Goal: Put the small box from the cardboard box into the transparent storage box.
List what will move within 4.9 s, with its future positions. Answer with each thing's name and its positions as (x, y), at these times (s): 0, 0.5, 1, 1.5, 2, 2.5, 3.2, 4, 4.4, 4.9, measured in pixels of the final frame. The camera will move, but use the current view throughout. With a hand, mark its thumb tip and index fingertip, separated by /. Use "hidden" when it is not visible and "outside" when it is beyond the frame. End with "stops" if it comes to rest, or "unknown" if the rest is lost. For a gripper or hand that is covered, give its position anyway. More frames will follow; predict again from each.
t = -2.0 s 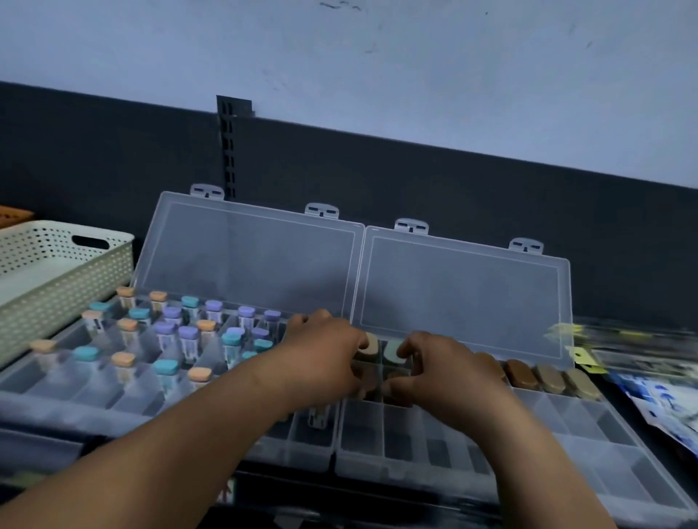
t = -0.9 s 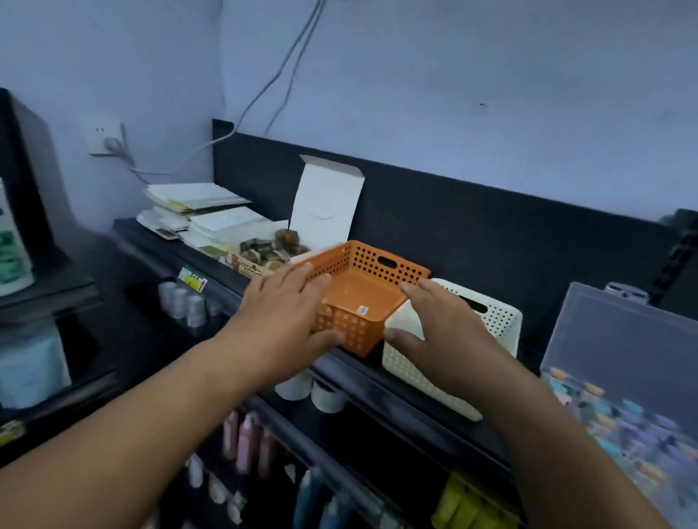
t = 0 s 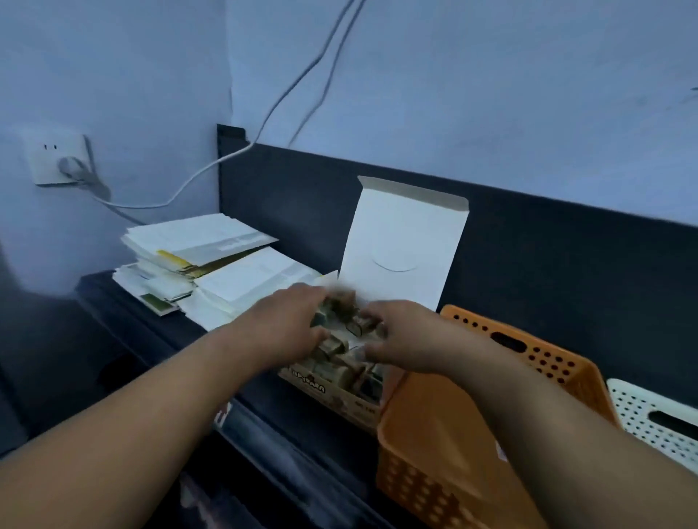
small box with beige lid: hidden hidden (337, 331) (348, 282) (566, 361) hidden hidden hidden hidden hidden
small box with beige lid: hidden hidden (352, 352) (372, 307) (633, 403) hidden hidden hidden hidden hidden
left hand: (331, 326)/(335, 289) (325, 340)/(351, 327) (334, 348)/(353, 322) (356, 290)/(364, 262) (598, 355)/(611, 346) unknown
right hand: (355, 347)/(356, 308) (341, 368)/(339, 337) (339, 370)/(341, 355) (376, 304)/(379, 298) (655, 388)/(643, 371) unknown

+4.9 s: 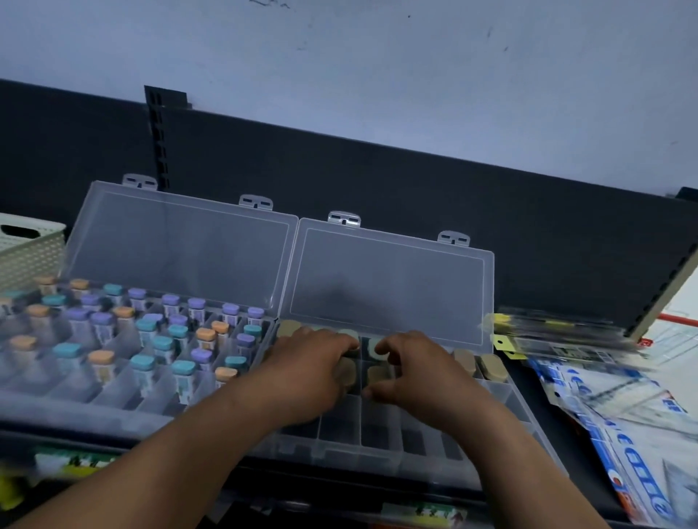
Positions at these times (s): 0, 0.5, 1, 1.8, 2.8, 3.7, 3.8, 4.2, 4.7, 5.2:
small box with green lid: hidden hidden hidden hidden hidden outside outside outside outside (146, 436)
left hand: (350, 378)/(364, 359) (211, 330)/(190, 256) outside outside outside outside outside outside outside (234, 452)/(270, 392)
right hand: (357, 392)/(372, 352) (219, 335)/(246, 268) outside outside outside outside outside outside outside outside/(366, 527)

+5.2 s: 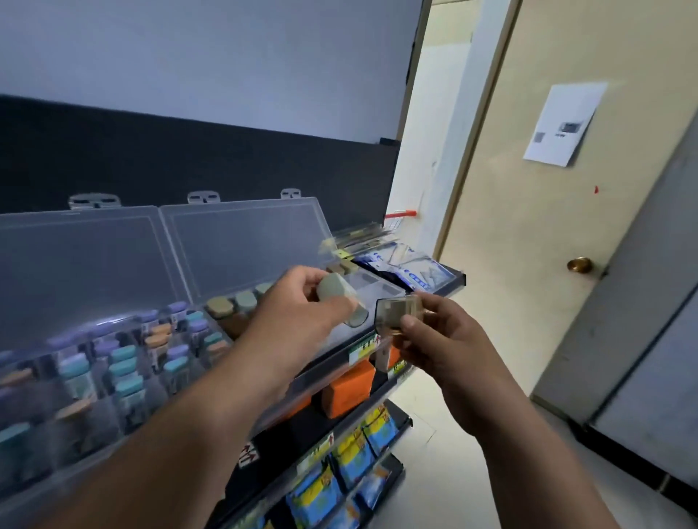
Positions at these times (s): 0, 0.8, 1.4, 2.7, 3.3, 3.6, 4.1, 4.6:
small box with green lid: (341, 299) (316, 279) (319, 298) hidden hidden hidden hidden hidden
small box with tan lid: (398, 314) (348, 268) (339, 285) hidden hidden hidden hidden hidden
left hand: (358, 298)/(341, 279) (335, 280)/(328, 267) (336, 291)/(325, 285) unknown
right hand: (401, 322)/(402, 300) (349, 274)/(347, 262) (345, 292)/(337, 281) outside unknown

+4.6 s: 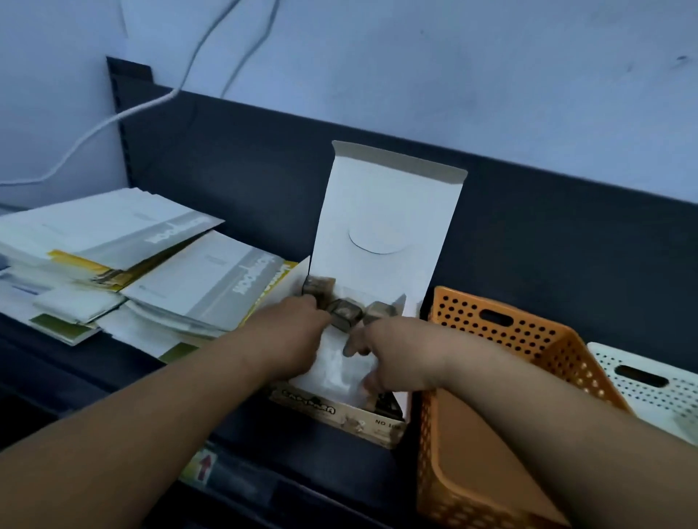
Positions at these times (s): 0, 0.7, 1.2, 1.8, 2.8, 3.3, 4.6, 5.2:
small box with tan lid: hidden (335, 316) (500, 326) hidden hidden hidden hidden hidden
small box with dark brown lid: (386, 401) (366, 356) (545, 358) hidden hidden hidden hidden hidden
left hand: (315, 340)/(319, 336) (348, 333)/(355, 302) (489, 320)/(488, 288) unknown
right hand: (355, 383)/(337, 340) (372, 375)/(348, 346) (543, 355)/(530, 321) unknown

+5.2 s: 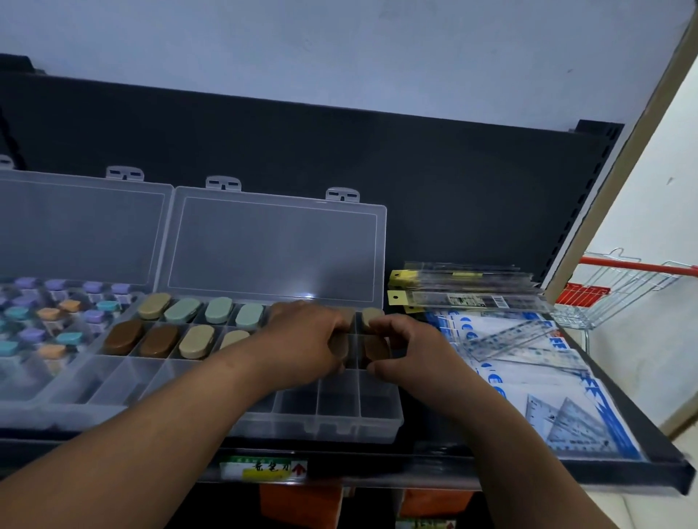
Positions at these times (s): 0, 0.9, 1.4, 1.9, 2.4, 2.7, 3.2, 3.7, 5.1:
left hand: (348, 361)/(357, 347) (13, 329)/outside outside outside outside outside outside outside outside
right hand: (368, 368)/(365, 330) (66, 340)/(114, 259) outside outside outside outside outside outside outside

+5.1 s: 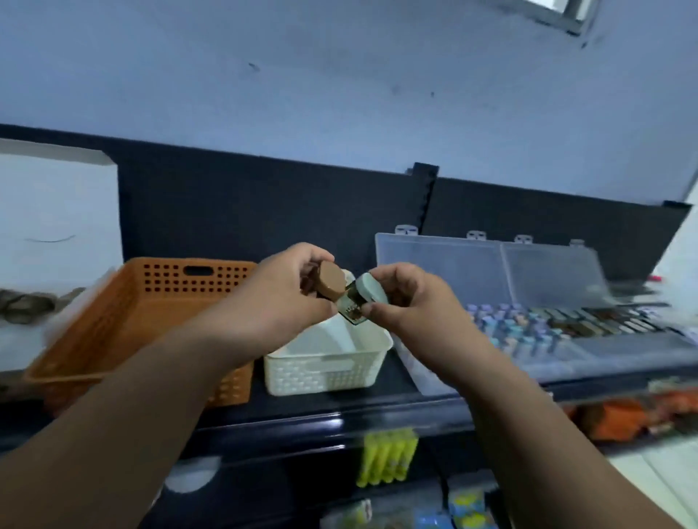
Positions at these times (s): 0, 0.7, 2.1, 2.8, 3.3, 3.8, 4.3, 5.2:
small box with dark brown lid: (328, 280) outside (630, 332) (637, 344) (651, 347) hidden hidden hidden
small box with green lid: (361, 298) outside (655, 335) (665, 342) (671, 349) hidden hidden hidden
left hand: (340, 307)/(344, 261) outside (617, 345)/(614, 333) (609, 349)/(597, 337) (556, 334)/(515, 283) (340, 420)/(265, 342) (109, 363)/(19, 298) (4, 296)/(5, 273)
right hand: (361, 310)/(361, 286) outside (622, 346)/(617, 332) (619, 345)/(608, 333) (550, 335)/(533, 287) (357, 407)/(334, 325) (156, 336)/(140, 265) (42, 298)/(51, 280)

